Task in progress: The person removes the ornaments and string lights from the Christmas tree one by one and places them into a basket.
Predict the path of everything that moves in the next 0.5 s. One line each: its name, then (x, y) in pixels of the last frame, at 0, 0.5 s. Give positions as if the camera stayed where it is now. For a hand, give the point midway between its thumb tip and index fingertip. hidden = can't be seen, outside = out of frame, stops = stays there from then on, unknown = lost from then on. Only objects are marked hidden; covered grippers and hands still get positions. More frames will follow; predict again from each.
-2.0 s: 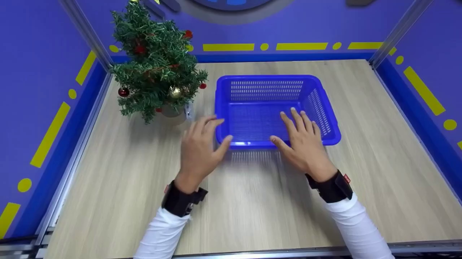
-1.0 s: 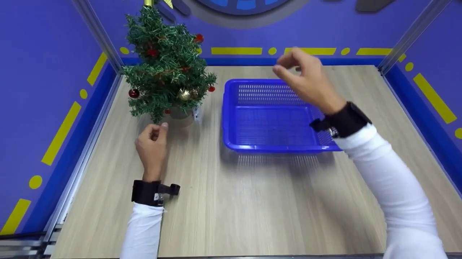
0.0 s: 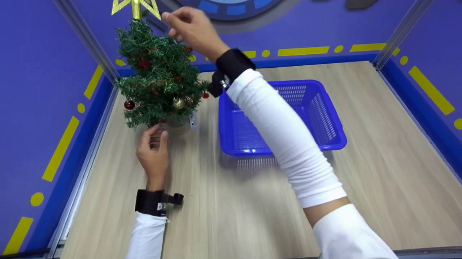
right hand: (171, 26) (155, 31)

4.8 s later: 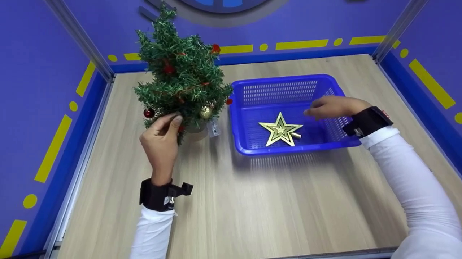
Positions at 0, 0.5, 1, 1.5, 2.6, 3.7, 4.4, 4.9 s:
gold ball ornament: (205, 112) (205, 112) (204, 111) (207, 108) (220, 99) (282, 138) (287, 141) (285, 143)
left hand: (183, 120) (188, 122) (191, 124) (187, 126) (161, 127) (159, 134) (159, 135) (162, 136)
right hand: (307, 116) (231, 122) (209, 117) (210, 113) (224, 106) (285, 146) (294, 146) (289, 149)

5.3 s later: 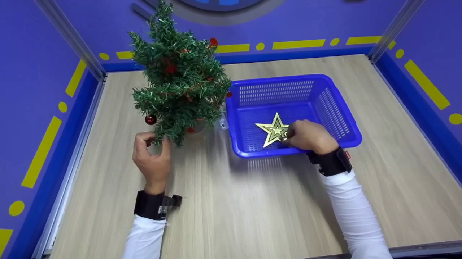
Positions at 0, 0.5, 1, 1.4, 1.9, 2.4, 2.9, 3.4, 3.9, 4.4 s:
small green Christmas tree: (180, 81) (180, 82) (178, 84) (178, 82) (179, 82) (179, 82) (178, 83) (171, 82) stops
gold ball ornament: (284, 140) (278, 150) stops
left hand: (163, 139) (164, 139) (172, 144) (179, 144) (146, 127) (149, 121) (152, 118) (149, 130) (154, 136) (152, 135)
right hand: (286, 147) (285, 144) (269, 134) (254, 132) (228, 131) (231, 132) (223, 132) (216, 136) (199, 139) (171, 136)

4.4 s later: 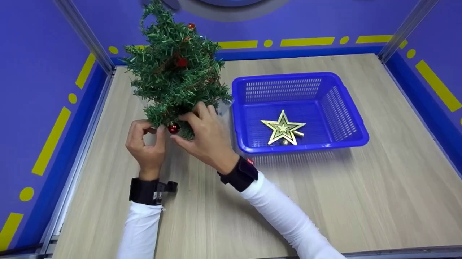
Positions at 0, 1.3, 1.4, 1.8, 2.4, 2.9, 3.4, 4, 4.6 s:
shiny red ball ornament: (174, 128) (183, 119) (187, 116) (196, 111) (178, 114) (173, 117) (186, 103) (172, 132) (180, 139)
left hand: (161, 129) (149, 118) (148, 118) (145, 118) (150, 116) stops
right hand: (179, 130) (179, 125) (181, 122) (186, 119) (172, 123) (167, 128) (183, 113) (174, 137) (182, 146)

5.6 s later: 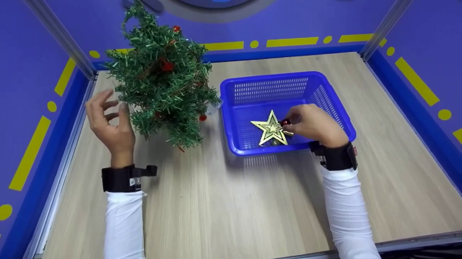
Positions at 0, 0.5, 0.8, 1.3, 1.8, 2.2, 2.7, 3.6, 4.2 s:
shiny red ball ornament: (286, 123) (292, 127) (295, 134) (292, 132) hidden hidden hidden (309, 140) (309, 140)
left hand: (124, 99) (130, 101) (130, 102) (131, 104) (131, 108) (132, 112) (134, 115) (144, 119) (139, 107)
right hand: (286, 130) (293, 135) (295, 141) (292, 141) (293, 135) (285, 126) (266, 125) (231, 140) (217, 148)

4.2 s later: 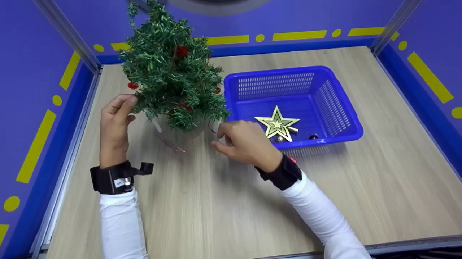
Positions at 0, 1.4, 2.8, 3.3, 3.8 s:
pink glitter star ornament with ribbon: (173, 144) (174, 145) (203, 152) (260, 119) (272, 122)
left hand: (142, 102) (150, 109) stops
right hand: (219, 143) (174, 141) (203, 159) (257, 115) (282, 115)

